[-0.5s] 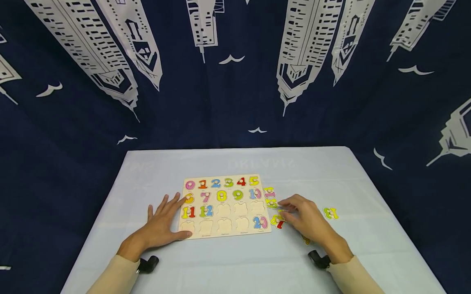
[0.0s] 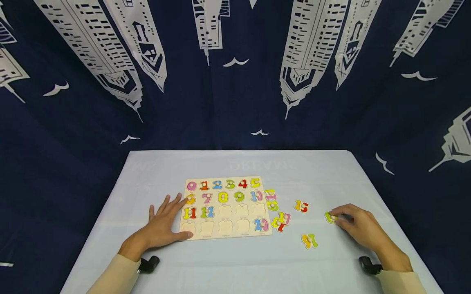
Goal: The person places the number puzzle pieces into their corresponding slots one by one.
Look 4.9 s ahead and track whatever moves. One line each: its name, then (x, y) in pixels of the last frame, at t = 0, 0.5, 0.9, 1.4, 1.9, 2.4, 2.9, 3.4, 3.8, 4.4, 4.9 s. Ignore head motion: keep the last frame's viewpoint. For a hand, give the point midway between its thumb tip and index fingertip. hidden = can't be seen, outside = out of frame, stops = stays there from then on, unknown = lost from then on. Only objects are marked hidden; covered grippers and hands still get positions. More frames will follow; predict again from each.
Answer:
yellow and green number 13 piece: (331, 217) (322, 216) (322, 217) (318, 224) (317, 224) (297, 209) (252, 209) (222, 211) stops
right hand: (337, 218) (329, 217) (328, 218) (325, 223) (321, 223) (298, 210) (256, 213) (226, 211) (228, 210) (228, 211) (253, 206)

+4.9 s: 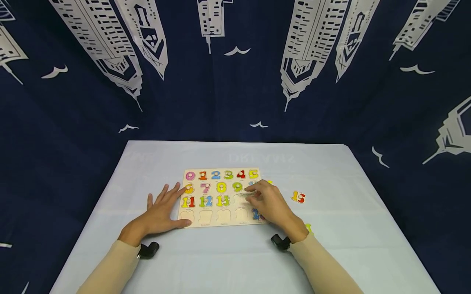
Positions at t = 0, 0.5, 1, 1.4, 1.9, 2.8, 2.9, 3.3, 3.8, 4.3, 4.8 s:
green and orange number 16 piece: (308, 229) (308, 229) (305, 229) (297, 219) (295, 215) (282, 206) (275, 206) (258, 204) (209, 212) (188, 218) (186, 217)
right hand: (252, 196) (303, 204) (309, 227) (303, 220) (301, 216) (282, 208) (276, 208) (258, 207) (212, 214) (193, 219) (191, 217)

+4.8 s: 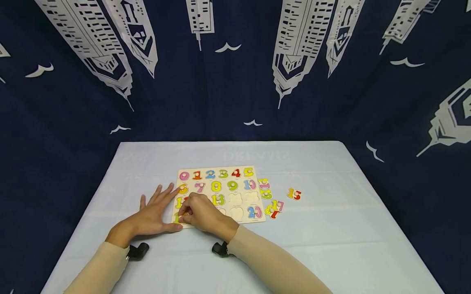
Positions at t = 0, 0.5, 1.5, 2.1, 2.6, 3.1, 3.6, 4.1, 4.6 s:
yellow and green number 19 piece: (266, 194) (266, 194) (265, 194) (257, 199) (237, 212) stops
right hand: (185, 218) (202, 211) (270, 195) (262, 200) (242, 212) (241, 214) (250, 197) (268, 182) (271, 182)

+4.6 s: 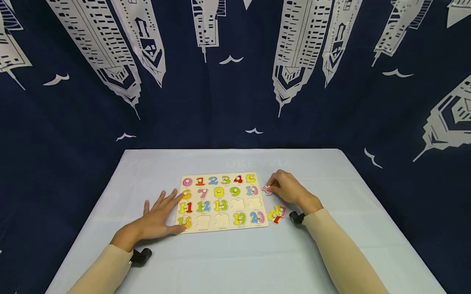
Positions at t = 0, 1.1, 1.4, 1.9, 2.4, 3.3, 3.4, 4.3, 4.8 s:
pink and yellow number 14 piece: (267, 189) (237, 204) stops
orange and red number 15 piece: (297, 199) (297, 199) (297, 199) (296, 199) (295, 199) (261, 200) (256, 202) stops
right hand: (273, 188) (242, 204) (242, 204) (278, 195) (301, 201) (269, 200) (263, 202) (261, 203) (271, 203)

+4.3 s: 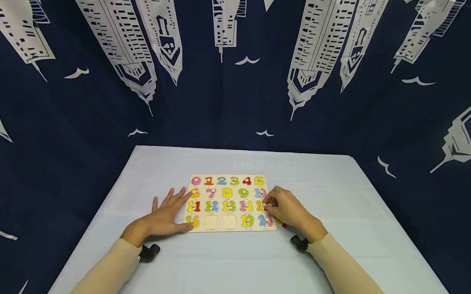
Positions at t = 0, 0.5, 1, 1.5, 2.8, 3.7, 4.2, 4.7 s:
yellow and pink number 17 piece: hidden hidden (288, 216) (288, 213) (209, 222) stops
right hand: (269, 207) (280, 207) (293, 216) (292, 212) (214, 221) (245, 216) (287, 219) (289, 221)

